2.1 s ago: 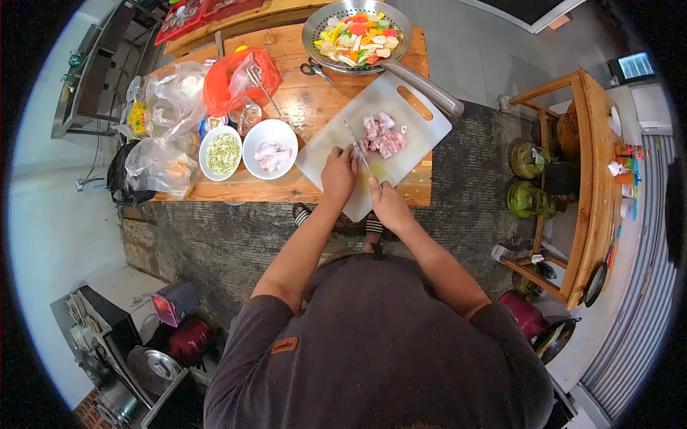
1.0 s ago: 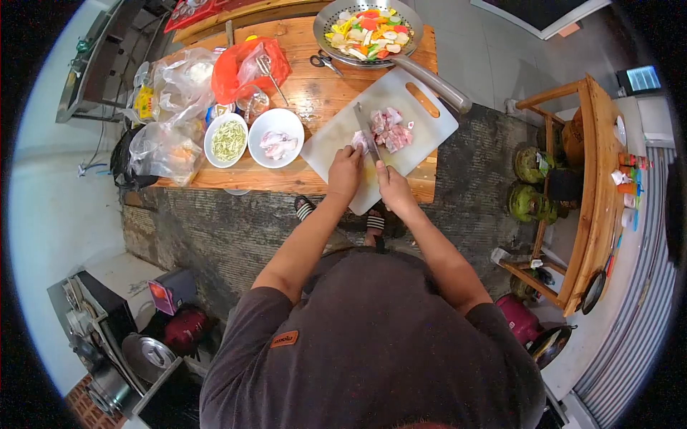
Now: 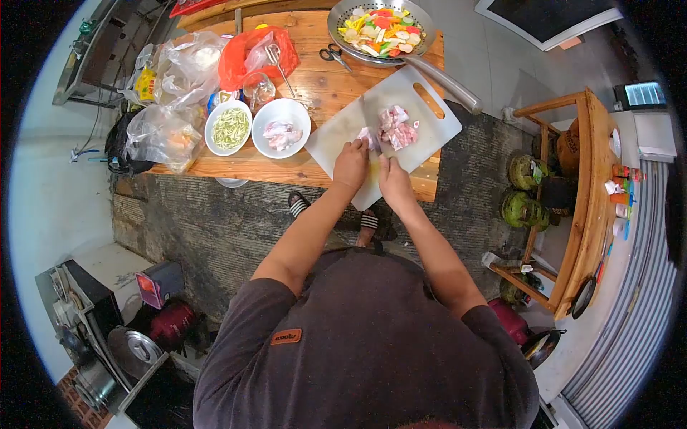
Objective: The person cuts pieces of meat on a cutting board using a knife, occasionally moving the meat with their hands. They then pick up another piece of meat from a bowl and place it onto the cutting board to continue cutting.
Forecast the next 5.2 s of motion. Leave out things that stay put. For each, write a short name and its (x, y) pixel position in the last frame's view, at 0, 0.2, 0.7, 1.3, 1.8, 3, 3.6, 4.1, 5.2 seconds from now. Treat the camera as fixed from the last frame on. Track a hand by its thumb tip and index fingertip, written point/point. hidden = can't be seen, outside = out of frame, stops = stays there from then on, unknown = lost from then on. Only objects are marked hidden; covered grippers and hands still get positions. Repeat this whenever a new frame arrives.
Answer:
right hand: (384, 156)/(387, 160) (377, 158)/(384, 164) (378, 157)/(385, 163) (383, 151)/(385, 160) (384, 149)/(387, 158) (378, 167)/(385, 177) (389, 161)/(398, 171) (391, 167)/(393, 177) (376, 164)/(380, 172)

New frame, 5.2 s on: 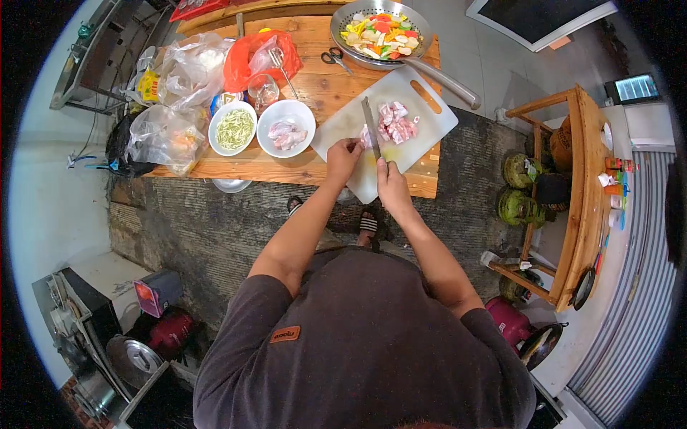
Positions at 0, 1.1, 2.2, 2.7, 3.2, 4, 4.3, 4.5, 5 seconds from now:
steel kitchen knife: (374, 137) (371, 134) (371, 116) (370, 118) (369, 123) (370, 122) (367, 127) stops
right hand: (381, 160)/(384, 169) (376, 153)/(379, 165) (377, 139)/(376, 153) (379, 139)/(379, 158) (375, 142)/(376, 154) (378, 141)/(379, 155) (372, 145)/(378, 157) (371, 147)/(378, 159) (376, 148)/(379, 162)

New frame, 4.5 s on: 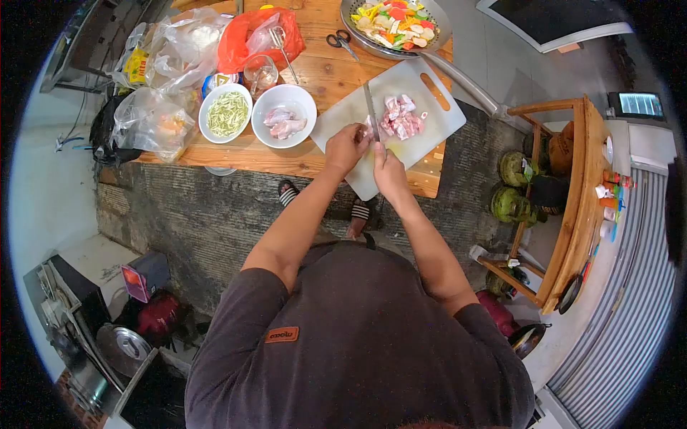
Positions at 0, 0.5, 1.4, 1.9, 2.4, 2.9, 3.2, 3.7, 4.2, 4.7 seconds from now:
steel kitchen knife: (374, 121) (376, 123) (376, 126) (379, 128) (379, 134) (402, 141) (424, 163) (426, 171) (414, 170) (384, 138)
raw meat piece: (367, 129) (371, 129) (372, 126) (372, 125) (375, 123) (378, 123) (379, 120) hidden hidden hidden
raw meat piece: hidden hidden hidden hidden hidden hidden hidden (384, 124) (375, 135) (372, 135)
left hand: (372, 138)/(363, 132) (371, 132)/(364, 133) (372, 141)/(366, 135) (372, 138)/(368, 132) (371, 136)/(369, 128) (373, 142)/(370, 129) (376, 140)/(378, 124) (375, 130)/(374, 123) (368, 133)/(358, 122) (368, 130)/(360, 127)
right hand: (377, 144)/(381, 156) (382, 146)/(383, 159) (382, 143)/(384, 157) (383, 150)/(385, 164) (383, 156)/(385, 171) (413, 169)/(399, 180) (429, 191)/(418, 208) (433, 199)/(421, 215) (422, 196)/(416, 213) (391, 167)/(398, 165)

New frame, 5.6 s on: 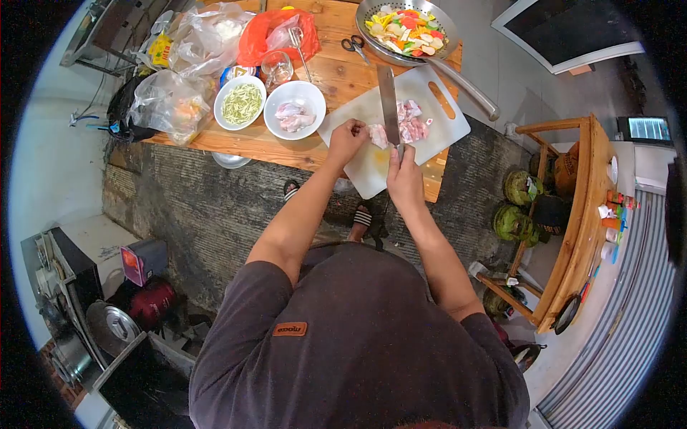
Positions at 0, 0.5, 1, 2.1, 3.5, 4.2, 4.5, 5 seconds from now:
steel kitchen knife: (391, 116) (380, 128) (381, 134) (382, 128) (383, 126) (382, 130) (381, 135) (400, 143)
left hand: (368, 129)/(363, 125) (369, 131)/(363, 127) (368, 131)/(363, 126) (377, 130)/(369, 124) (383, 136)/(378, 130) (377, 135)/(374, 130) (379, 136)/(374, 129) (373, 129)/(367, 129)
right hand: (392, 150)/(400, 152) (384, 156)/(394, 161) (383, 158)/(393, 163) (388, 152)/(394, 161) (387, 150)/(393, 159) (383, 153)/(389, 165) (383, 160)/(391, 170) (406, 169)/(406, 177)

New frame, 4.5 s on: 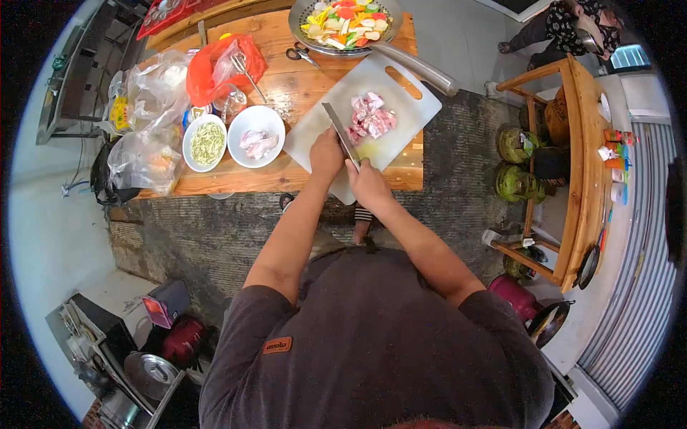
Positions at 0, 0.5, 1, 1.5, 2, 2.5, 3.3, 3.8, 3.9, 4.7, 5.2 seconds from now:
steel kitchen knife: (343, 138) (365, 142) (382, 153) (367, 174) (354, 163) (370, 186) (373, 178) (367, 173) (359, 170) (373, 168) (359, 160)
raw meat piece: (261, 147) (261, 147) (261, 147) (261, 147) (261, 147) (262, 144) (262, 141) (273, 134) (293, 138) (336, 143) (336, 144)
left hand: (344, 139)/(337, 134) (336, 134)/(330, 135) (350, 131)/(338, 124) (319, 134)/(317, 130) (249, 160)/(245, 154) (260, 151)/(256, 140) (256, 143)/(250, 137) (265, 132)/(264, 129) (283, 136)/(286, 130) (337, 157)/(331, 142) (332, 155)/(329, 147)
right hand: (351, 164)/(364, 171) (376, 168)/(382, 174) (396, 182)/(400, 182) (383, 196)/(392, 196) (371, 184)/(372, 200) (382, 211)/(381, 227) (386, 204)/(387, 220) (380, 200)/(385, 212) (372, 194)/(381, 200) (386, 191)/(387, 208) (368, 190)/(376, 186)

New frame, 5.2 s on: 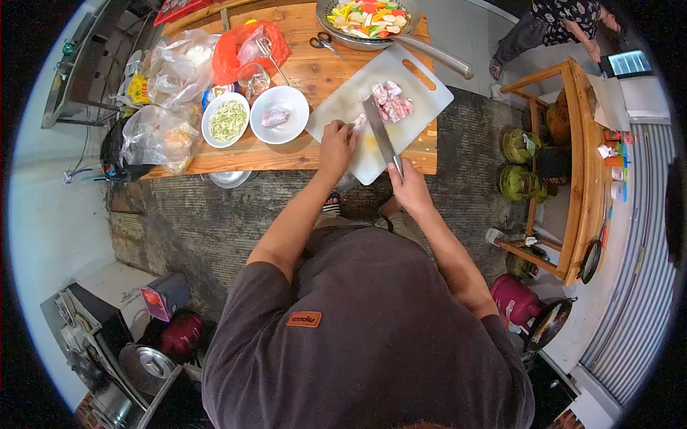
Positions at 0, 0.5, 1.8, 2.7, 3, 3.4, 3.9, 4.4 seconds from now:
steel kitchen knife: (382, 137) (365, 126) (361, 99) (358, 106) (361, 91) (356, 112) (387, 126) (381, 136)
right hand: (391, 165)/(397, 163) (377, 152)/(384, 148) (369, 128)/(379, 129) (364, 131)/(376, 134) (367, 122)/(377, 123) (364, 136)/(375, 141) (391, 154)/(398, 160) (389, 165)/(396, 167)

